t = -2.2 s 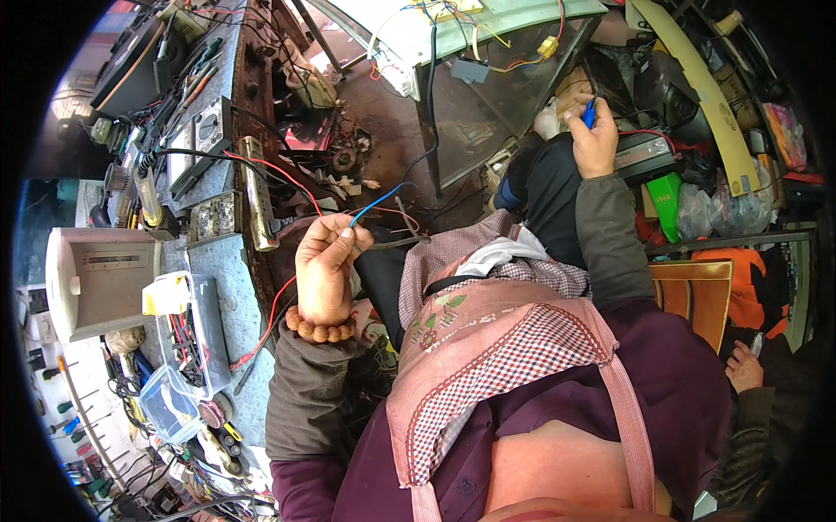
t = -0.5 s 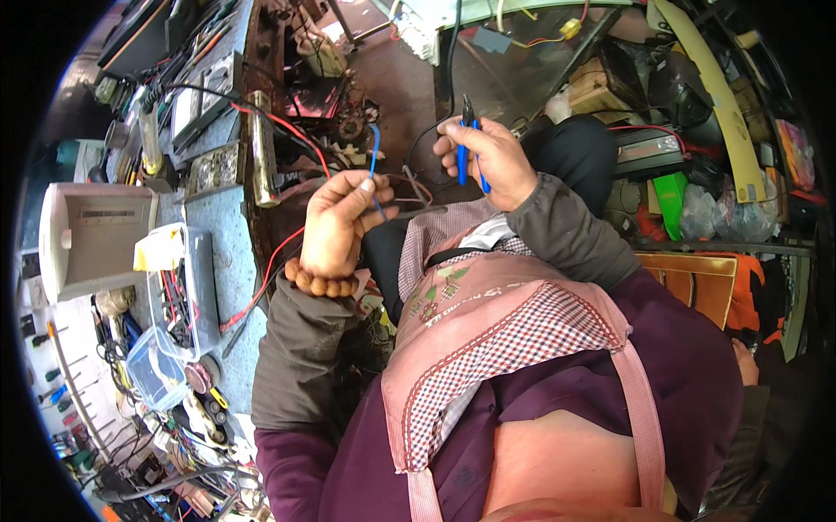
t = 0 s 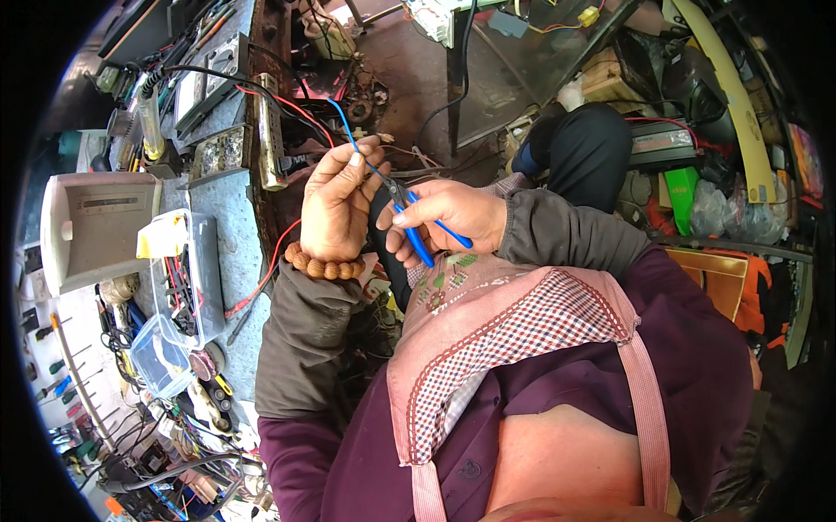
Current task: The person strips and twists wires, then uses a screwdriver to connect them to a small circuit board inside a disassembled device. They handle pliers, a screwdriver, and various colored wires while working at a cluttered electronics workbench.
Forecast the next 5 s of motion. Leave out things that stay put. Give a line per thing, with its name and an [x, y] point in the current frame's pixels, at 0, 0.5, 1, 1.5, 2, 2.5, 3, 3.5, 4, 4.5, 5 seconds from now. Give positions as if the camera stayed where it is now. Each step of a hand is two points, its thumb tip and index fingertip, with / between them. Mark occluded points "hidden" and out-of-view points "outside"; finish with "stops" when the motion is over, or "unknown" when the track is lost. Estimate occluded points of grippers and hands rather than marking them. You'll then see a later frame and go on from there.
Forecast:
short blue wire: [349, 133] [369, 132] [359, 151] [332, 161] [335, 163] [345, 164] [341, 158] [351, 162] [365, 222] [433, 202] [439, 222]
blue-handled cutting pliers: [415, 222] [420, 215] [415, 204] [413, 208] [415, 204] [447, 151] [466, 139] [451, 156] [453, 163] [449, 158] [430, 184]
left hand: [348, 157]/[360, 145] [371, 166]/[381, 156] [363, 169]/[370, 164] [357, 189]/[362, 179] [357, 184]/[364, 174] [358, 187]/[366, 178] [363, 166]/[365, 163] [391, 179]/[385, 175] [402, 180]/[410, 187] [399, 180]/[405, 177] [389, 174]/[400, 170]
right hand: [397, 217]/[385, 228] [398, 206]/[388, 224] [401, 218]/[395, 223] [395, 223]/[397, 227] [392, 221]/[398, 228] [420, 167]/[426, 157] [445, 153]/[450, 152] [428, 157]/[428, 156] [426, 177]/[433, 167] [430, 170]/[427, 161] [429, 201]/[413, 184]

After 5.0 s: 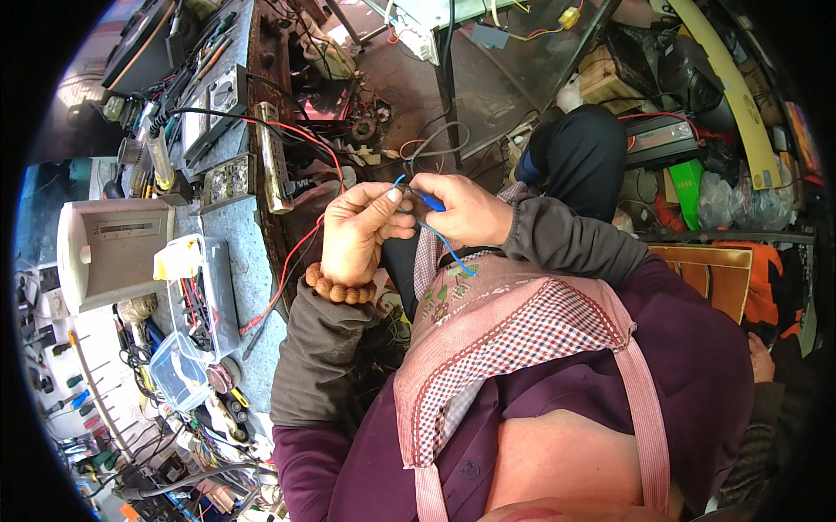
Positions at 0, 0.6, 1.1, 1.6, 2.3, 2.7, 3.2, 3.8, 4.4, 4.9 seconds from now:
short blue wire: [438, 236] [445, 241] [438, 252] [416, 280] [393, 214] [380, 178] [408, 150] [439, 121] [443, 128] [460, 129]
blue-handled cutting pliers: [428, 200] [430, 202] [433, 209] [461, 159] [239, 248] [253, 263] stops
left hand: [387, 193]/[397, 189] [391, 195]/[400, 193] [398, 197]/[409, 213] [407, 220]/[395, 245] [423, 232]/[417, 236] [388, 187]/[397, 197] [477, 186]/[473, 188] [479, 150]/[463, 159] [454, 151]/[440, 157] [469, 176]/[479, 167]
right hand: [427, 216]/[411, 201] [424, 219]/[409, 202] [428, 230]/[421, 215] [444, 172]/[446, 154] [256, 265]/[231, 232] [359, 163]/[349, 146] [473, 166]/[478, 161] [473, 139]/[484, 127] [458, 136]/[473, 127] [455, 115]/[447, 139]

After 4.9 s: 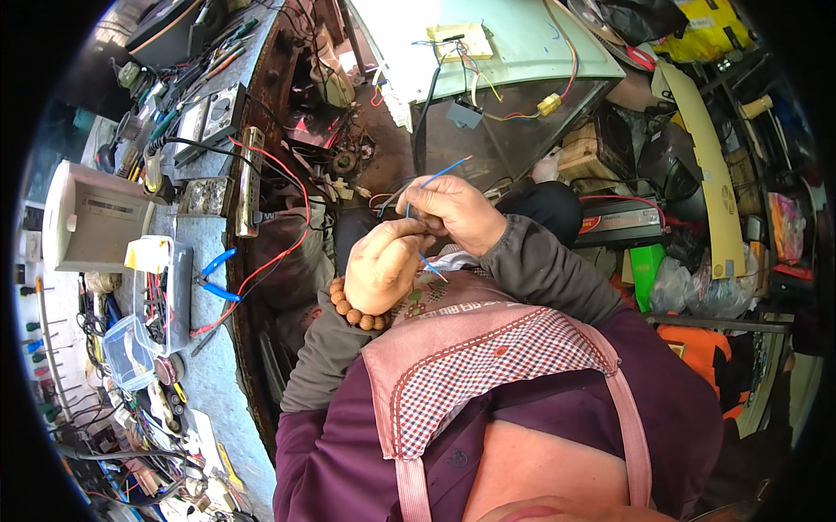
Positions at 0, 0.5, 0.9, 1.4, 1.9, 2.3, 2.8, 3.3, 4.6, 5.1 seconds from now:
short blue wire: [413, 202] [410, 243] [401, 222] [388, 193] [382, 195] [373, 204] [379, 202] [385, 210] hidden hidden
left hand: [412, 246]/[420, 241] [383, 188]/[389, 185] [392, 199]/[388, 190] [397, 195]/[382, 194] [385, 210]/[375, 211] [376, 215]/[367, 212] [379, 218]/[372, 210] [386, 224]/[380, 217] [399, 229]/[396, 223] [400, 227]/[395, 216]
right hand: [411, 188]/[400, 209] [387, 226]/[394, 225] [390, 180]/[388, 172] [391, 180]/[398, 176] [399, 175]/[392, 172] [390, 200]/[374, 185] [393, 194]/[389, 188] [404, 187]/[387, 187] [405, 212]/[396, 212] [409, 208]/[402, 208]

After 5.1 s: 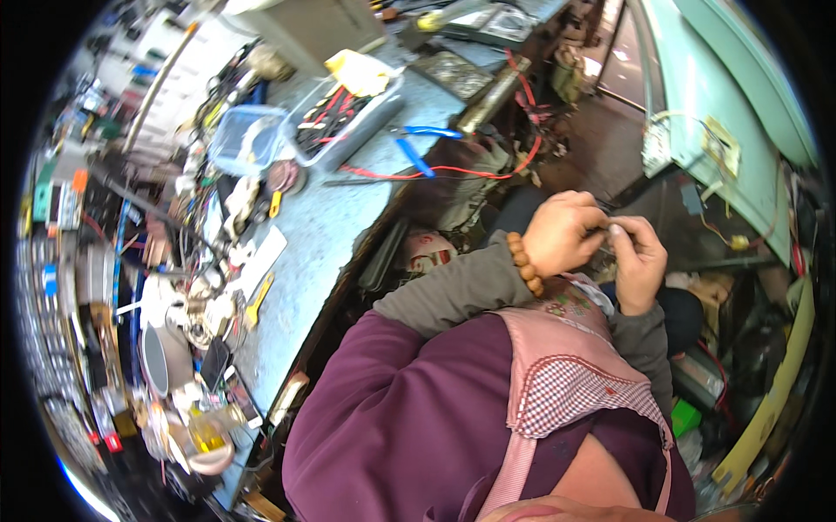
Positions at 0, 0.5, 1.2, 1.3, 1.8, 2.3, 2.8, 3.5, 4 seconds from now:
short blue wire: hidden hidden [629, 258] [641, 262] [713, 320] [714, 346] [709, 326] [711, 327] [701, 304]
left hand: [601, 237]/[604, 226] [583, 216]/[582, 206] [582, 199]/[587, 202] [585, 221]/[590, 216] [423, 101]/[412, 83] [394, 107]/[382, 102] [404, 75]/[393, 71] [369, 83]/[360, 86] [365, 110]/[361, 108]
right hand: [615, 229]/[612, 225] [597, 201]/[594, 194] [600, 233]/[600, 214] [624, 239]/[625, 222] [715, 300]/[719, 291] [713, 329]/[719, 322] [715, 296]/[719, 286] [710, 303]/[715, 298] [702, 285]/[702, 277]

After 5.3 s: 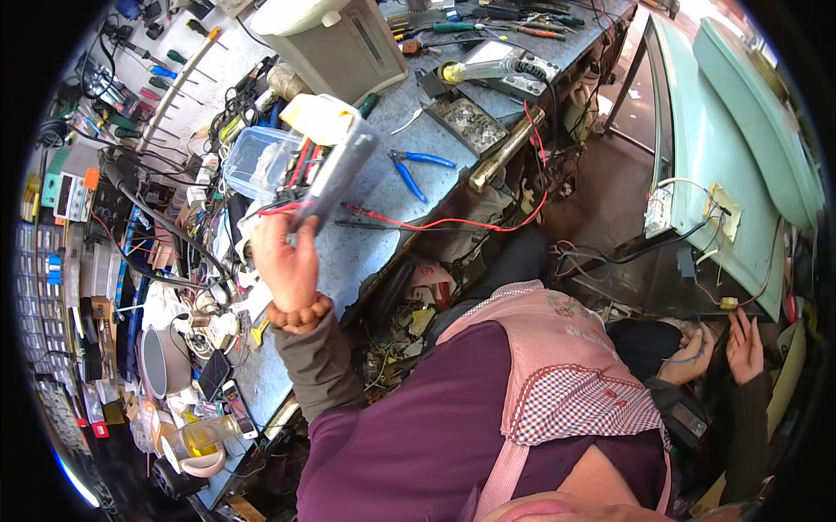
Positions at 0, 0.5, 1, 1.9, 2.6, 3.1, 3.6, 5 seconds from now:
short blue wire: [700, 347] [691, 346] [639, 318] [608, 332] [609, 325] [632, 332] [676, 337] [667, 342]
clear plastic box of red and black leads: [313, 163] [252, 188] [221, 271] hidden hidden [270, 300] stops
left hand: [312, 219]/[299, 214] [244, 223]/[231, 222] [214, 319]/[206, 315] [257, 269]/[250, 264] [372, 178]/[374, 169] [383, 204]/[388, 195] [475, 162]/[475, 135] [415, 240]/[428, 232]
right hand: [700, 332]/[701, 324] [692, 329]/[692, 321] [631, 307]/[628, 301] [615, 319]/[615, 314] [617, 317]/[617, 317] [626, 319]/[627, 312] [669, 322]/[671, 315] [663, 326]/[665, 320]

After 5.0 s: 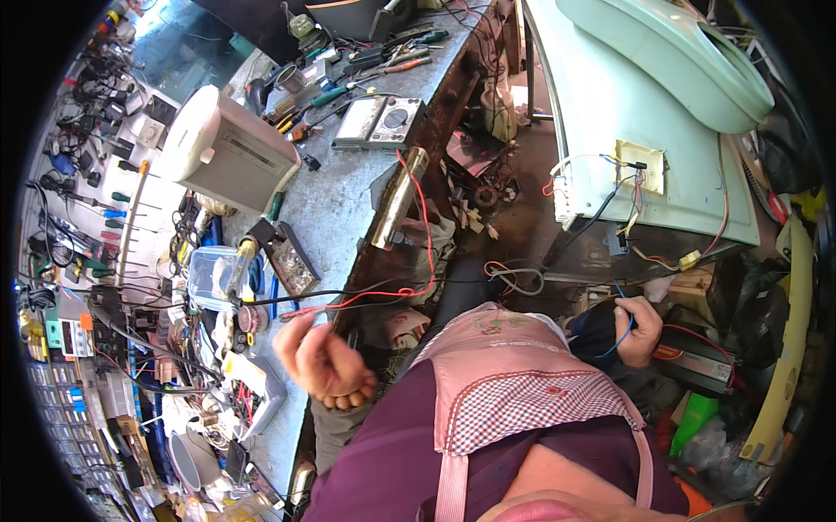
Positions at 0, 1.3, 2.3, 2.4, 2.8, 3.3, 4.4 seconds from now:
short blue wire: [631, 324] [657, 336] [675, 327] [681, 322] [687, 322] [692, 323] [696, 305]
green and yellow screwdriver: hidden [286, 32] [481, 154] [482, 161] [488, 176] [506, 172] [517, 184]
left hand: [323, 320]/[324, 313] [330, 46]/[318, 47] [443, 149]/[457, 155] [444, 152]/[459, 163] [457, 163]/[469, 172] [475, 156]/[483, 167] [491, 173]/[494, 175]
right hand: [622, 308]/[621, 302] [658, 306]/[657, 298] [678, 308]/[682, 289] [681, 308]/[686, 289] [686, 310]/[688, 292] [683, 306]/[687, 289] [686, 288]/[683, 276]

